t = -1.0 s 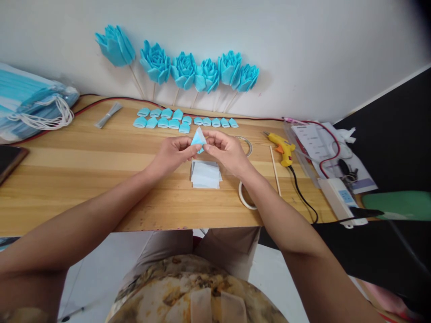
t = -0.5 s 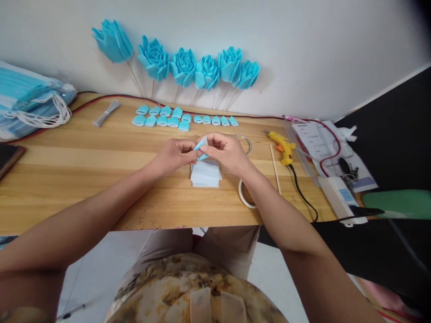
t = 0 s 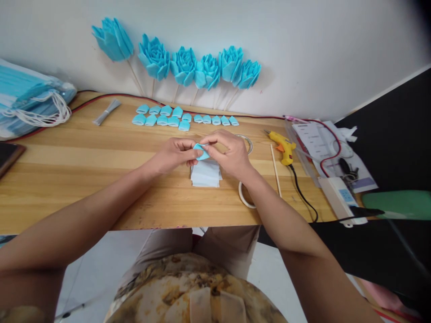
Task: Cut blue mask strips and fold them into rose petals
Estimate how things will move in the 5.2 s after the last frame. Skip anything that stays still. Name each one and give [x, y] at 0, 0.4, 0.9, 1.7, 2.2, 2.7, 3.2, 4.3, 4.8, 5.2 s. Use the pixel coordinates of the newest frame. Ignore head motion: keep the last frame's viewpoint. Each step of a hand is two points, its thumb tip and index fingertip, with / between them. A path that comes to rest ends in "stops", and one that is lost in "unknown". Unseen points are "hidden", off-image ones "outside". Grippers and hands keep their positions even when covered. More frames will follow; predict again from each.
folded blue mask piece: [201, 152] [201, 149] [198, 149] [199, 147] [199, 146] [199, 146] [197, 142] [198, 144] stops
left hand: [208, 155]/[197, 160] [206, 150]/[195, 157] [199, 148]/[194, 155] [204, 147]/[192, 156] [206, 145]/[195, 155] [205, 146]/[196, 155] [202, 140]/[194, 150] [204, 145]/[195, 153] [201, 140]/[195, 149] [204, 144]/[195, 150]
right hand: [205, 145]/[200, 147] [208, 143]/[197, 146] [208, 142]/[195, 140] [203, 143]/[206, 148] stops

